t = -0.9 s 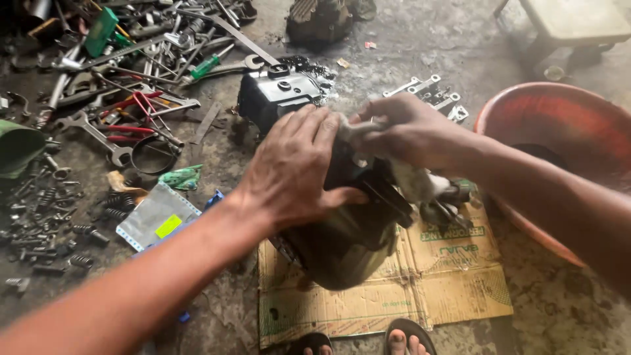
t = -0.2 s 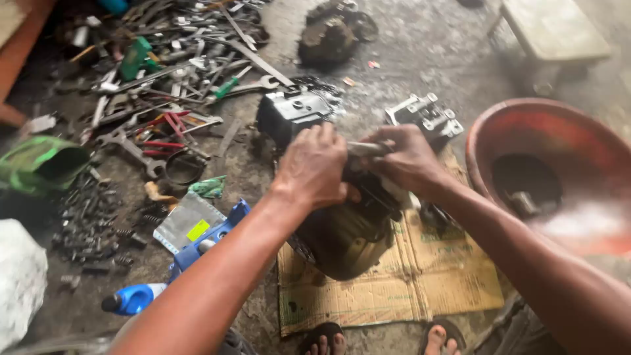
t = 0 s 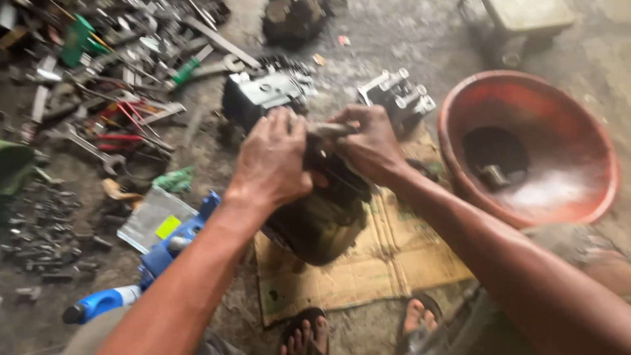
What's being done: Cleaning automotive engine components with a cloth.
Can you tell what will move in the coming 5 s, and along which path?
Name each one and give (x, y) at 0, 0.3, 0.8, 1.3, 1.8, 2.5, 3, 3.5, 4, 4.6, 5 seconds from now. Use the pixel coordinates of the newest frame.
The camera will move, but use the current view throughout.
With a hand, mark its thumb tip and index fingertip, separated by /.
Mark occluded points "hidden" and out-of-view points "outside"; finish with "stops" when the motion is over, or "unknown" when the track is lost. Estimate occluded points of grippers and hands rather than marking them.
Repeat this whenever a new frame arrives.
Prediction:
large black engine cover: (315, 205) (317, 203) (319, 189) (314, 184) (316, 185) (316, 183) (308, 182) (313, 182) (313, 185) (296, 200) (302, 200)
grey cleaning cloth: (335, 136) (326, 138) (335, 127) (348, 127) (327, 127) (325, 127) (331, 131) (334, 123) (331, 130) (327, 129) (319, 119)
left hand: (314, 177)/(296, 115) (311, 187)/(303, 109) (309, 173)/(289, 110) (314, 173)/(291, 123) (289, 161)/(283, 129) (306, 163)/(287, 130) (292, 162)/(276, 130) (292, 163)/(277, 126) (290, 158)/(307, 110) (274, 154)/(281, 135) (283, 170)/(283, 140)
right hand: (327, 148)/(324, 128) (339, 137)/(330, 125) (338, 142)/(322, 114) (344, 150)/(325, 123) (339, 134)/(336, 119) (331, 125)/(327, 116) (337, 133)/(327, 109) (340, 113)/(328, 101) (328, 126)/(319, 116) (330, 190)/(323, 172) (322, 172)/(320, 166)

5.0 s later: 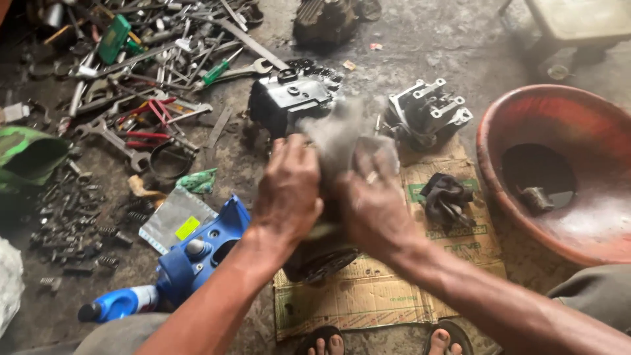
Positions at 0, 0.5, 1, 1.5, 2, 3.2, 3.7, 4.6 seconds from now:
large black engine cover: (323, 223) (325, 225) (334, 222) (333, 233) (338, 219) (337, 233) (335, 233) (345, 210)
grey cleaning cloth: (345, 140) (331, 145) (344, 170) (356, 204) (376, 139) (352, 196) (340, 199) (444, 141)
left hand: (306, 190)/(307, 160) (314, 190)/(317, 172) (313, 194)/(311, 134) (317, 202)/(324, 127) (327, 200)/(332, 123) (304, 201)/(305, 140) (326, 206)/(312, 127) (329, 198)/(321, 136)
right hand: (345, 195)/(343, 189) (347, 178)/(353, 181) (336, 170)/(331, 150) (348, 172)/(330, 168) (398, 112)/(378, 114) (331, 176)/(348, 182) (318, 164)/(346, 177) (442, 117)/(429, 123)

